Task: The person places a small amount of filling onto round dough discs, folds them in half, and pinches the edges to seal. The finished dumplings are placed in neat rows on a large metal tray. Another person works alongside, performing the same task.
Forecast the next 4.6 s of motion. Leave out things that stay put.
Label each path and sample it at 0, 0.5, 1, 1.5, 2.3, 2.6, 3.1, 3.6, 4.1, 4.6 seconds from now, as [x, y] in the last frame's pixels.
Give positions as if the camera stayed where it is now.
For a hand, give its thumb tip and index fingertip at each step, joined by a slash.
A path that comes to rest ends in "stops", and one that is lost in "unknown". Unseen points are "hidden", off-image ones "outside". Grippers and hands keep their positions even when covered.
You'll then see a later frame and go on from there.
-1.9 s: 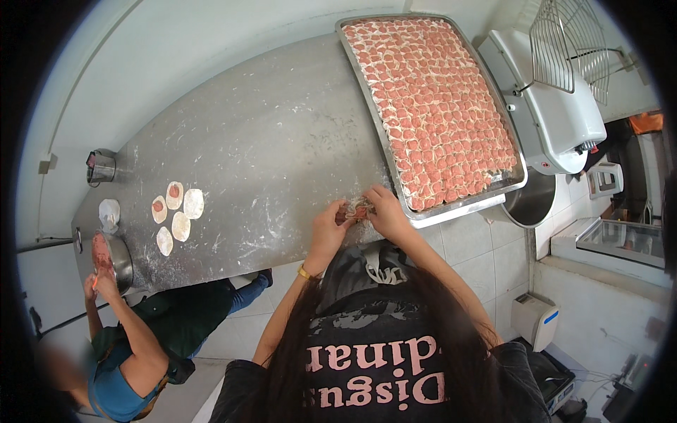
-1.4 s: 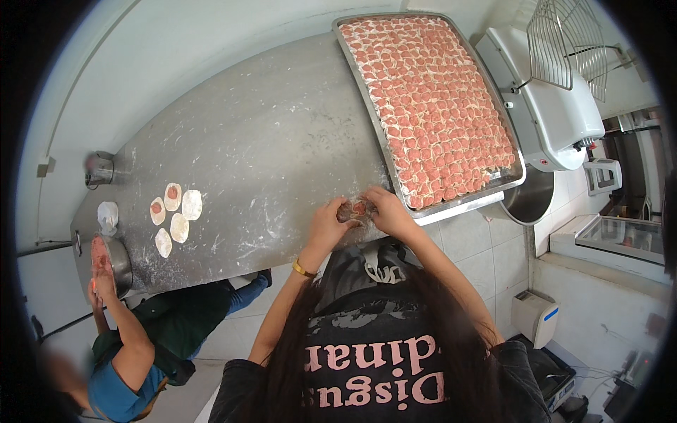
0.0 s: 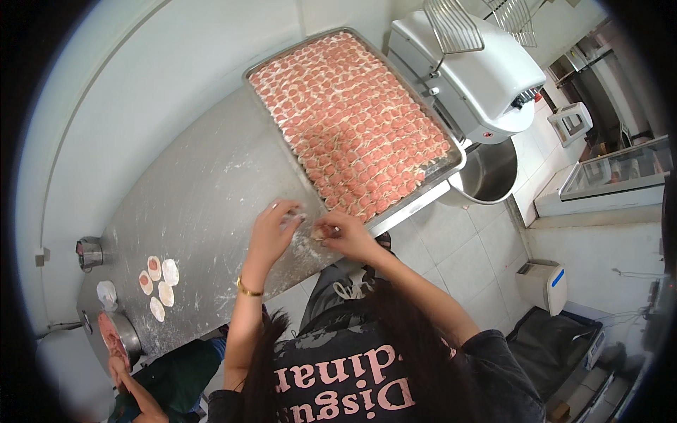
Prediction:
meat-filled dumpling: [318, 233] [480, 190] [458, 174] [438, 167] [425, 171] [419, 179] [418, 182] [417, 185] hidden hidden
left hand: [303, 221]/[304, 208] [416, 179]/[423, 178] [414, 182]/[414, 177] [414, 181]/[416, 180] [412, 179]/[415, 175] [408, 173]/[417, 159] [408, 171]/[416, 151] [344, 182]/[339, 164] [291, 218]/[281, 205] [286, 228]/[276, 216]
right hand: [329, 240]/[320, 224] [477, 197]/[480, 180] [461, 180]/[460, 164] [443, 171]/[442, 158] [432, 177]/[426, 166] [425, 182]/[422, 177] [426, 179]/[424, 178] [426, 172]/[425, 165] [424, 178]/[423, 169] [427, 177]/[419, 175]

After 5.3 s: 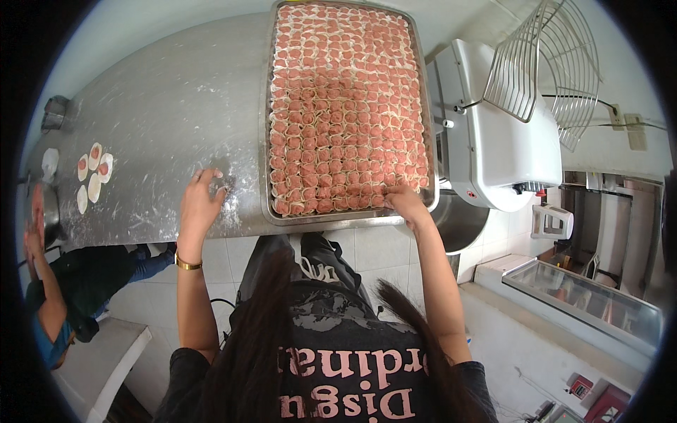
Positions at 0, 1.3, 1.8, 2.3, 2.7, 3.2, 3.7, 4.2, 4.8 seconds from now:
dough disc with meat filling: [106, 167] [106, 167] [106, 167] [106, 167] [111, 163] [159, 170] [225, 192] [229, 195] [227, 198]
left hand: [221, 192]/[217, 173] [224, 206]/[218, 190] [218, 215]/[212, 200] [154, 203]/[149, 201] [114, 174]/[113, 178] [148, 178]/[160, 164] [214, 186]/[219, 175] [226, 194]/[231, 186] [225, 200]/[225, 191]
right hand: [385, 198]/[379, 199] [408, 199]/[401, 191] [412, 198]/[410, 196] [416, 206]/[409, 191] [375, 223]/[373, 205] [211, 195]/[210, 186] [248, 191]/[245, 191] [242, 199]/[245, 188] [244, 206]/[250, 187]

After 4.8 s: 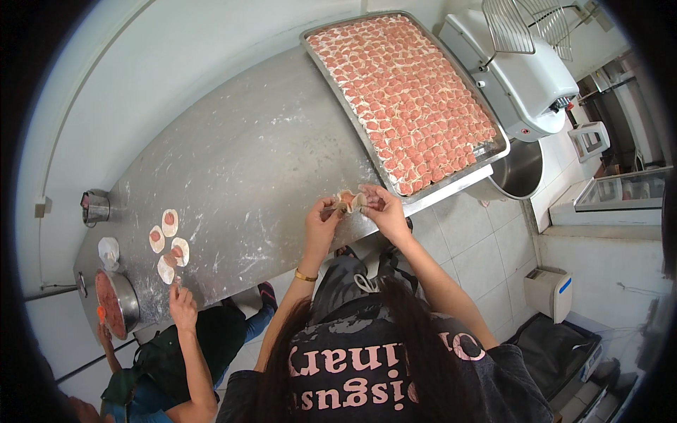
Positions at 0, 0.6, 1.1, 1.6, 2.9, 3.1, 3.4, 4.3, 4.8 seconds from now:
dough disc with meat filling: [349, 201] [357, 211] [359, 211] [359, 211] [462, 159] [501, 149] [496, 149] [475, 150] [469, 156]
left hand: [341, 209]/[338, 201] [356, 222]/[348, 205] [359, 221]/[349, 212] [357, 219]/[349, 208] [320, 204]/[320, 196] [368, 177]/[380, 165] [461, 155]/[471, 148] [465, 153]/[464, 151] [394, 156]/[405, 150]
right hand: [361, 209]/[360, 190] [372, 214]/[363, 200] [372, 211]/[362, 201] [370, 208]/[360, 197] [457, 171]/[459, 157] [491, 158]/[496, 145] [486, 159]/[489, 145] [470, 160]/[469, 147] [472, 159]/[472, 144]

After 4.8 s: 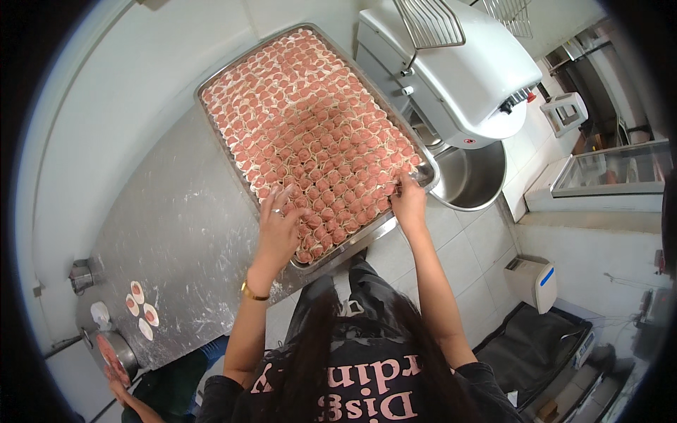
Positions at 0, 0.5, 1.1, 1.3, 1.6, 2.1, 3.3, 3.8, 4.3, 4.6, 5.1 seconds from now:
dough disc with meat filling: [150, 315] [150, 315] [156, 309] [154, 312] [153, 305] [244, 264] [251, 274] [257, 277] stops
left hand: [291, 222]/[303, 212] [192, 297]/[188, 290] [161, 316]/[162, 321] [152, 315]/[154, 314] [152, 310]/[150, 298] [240, 259]/[246, 246] [258, 273]/[252, 263] [273, 274]/[263, 262] stops
right hand: [398, 191]/[397, 173] [412, 183]/[414, 166] [424, 177]/[426, 171] [415, 174]/[419, 167] [418, 177]/[422, 170] [262, 251]/[261, 249] [274, 266]/[269, 256] [283, 264]/[271, 258] stops

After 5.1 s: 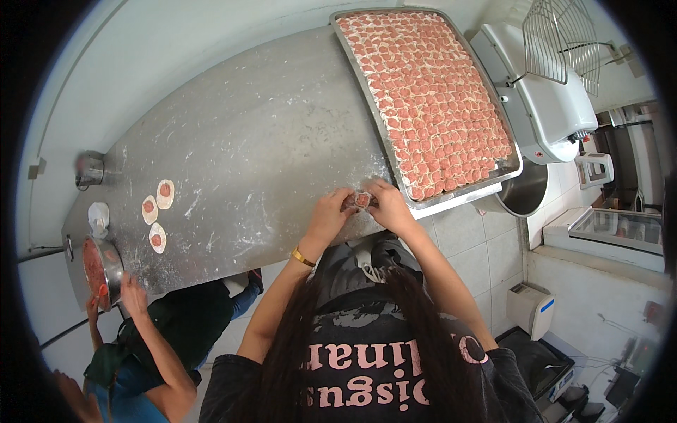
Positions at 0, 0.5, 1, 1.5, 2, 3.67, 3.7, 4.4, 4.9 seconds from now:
dough disc with meat filling: [362, 200] [354, 202] [484, 174] [521, 170] [525, 172] [493, 169] stops
left hand: [357, 208]/[351, 195] [347, 208]/[345, 198] [444, 161]/[458, 160] [479, 173]/[476, 169] [470, 170]/[467, 169] [475, 169]/[472, 169] [475, 169]/[472, 169] [478, 144]/[489, 147] [406, 138]/[420, 134]
right hand: [375, 201]/[365, 192] [366, 203]/[355, 193] [483, 183]/[485, 165] [520, 179]/[521, 164] [524, 180]/[525, 166] [496, 175]/[493, 165] [495, 175]/[492, 167] [488, 175]/[484, 169] [489, 171]/[491, 169]

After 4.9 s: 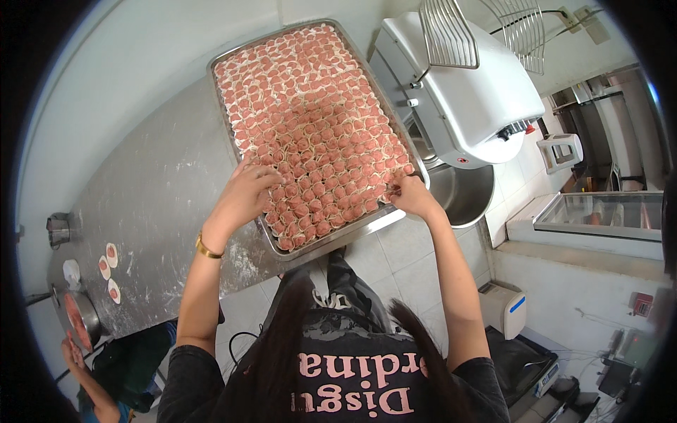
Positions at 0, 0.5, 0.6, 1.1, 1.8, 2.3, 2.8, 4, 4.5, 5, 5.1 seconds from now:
dough disc with meat filling: [114, 291] [114, 291] [114, 291] [114, 291] [114, 291] [114, 291] [117, 288] [177, 229] [186, 235] [207, 257] [210, 258]
left hand: [265, 191]/[280, 182] [217, 228]/[226, 215] [214, 235]/[222, 221] [210, 245]/[216, 229] [206, 251]/[211, 235] [142, 299]/[141, 298] [122, 296]/[126, 301] [174, 232]/[183, 214] [185, 230]/[194, 213] [209, 250]/[214, 239] [213, 253]/[218, 243]
right hand: [391, 195]/[395, 191] [395, 186]/[397, 186] [395, 186]/[397, 185] [395, 195]/[395, 196] [394, 185]/[391, 180] [408, 177]/[406, 174] [405, 190]/[399, 177] [410, 183]/[406, 181] [406, 175]/[408, 175] [234, 234]/[234, 233] [237, 239]/[237, 234]

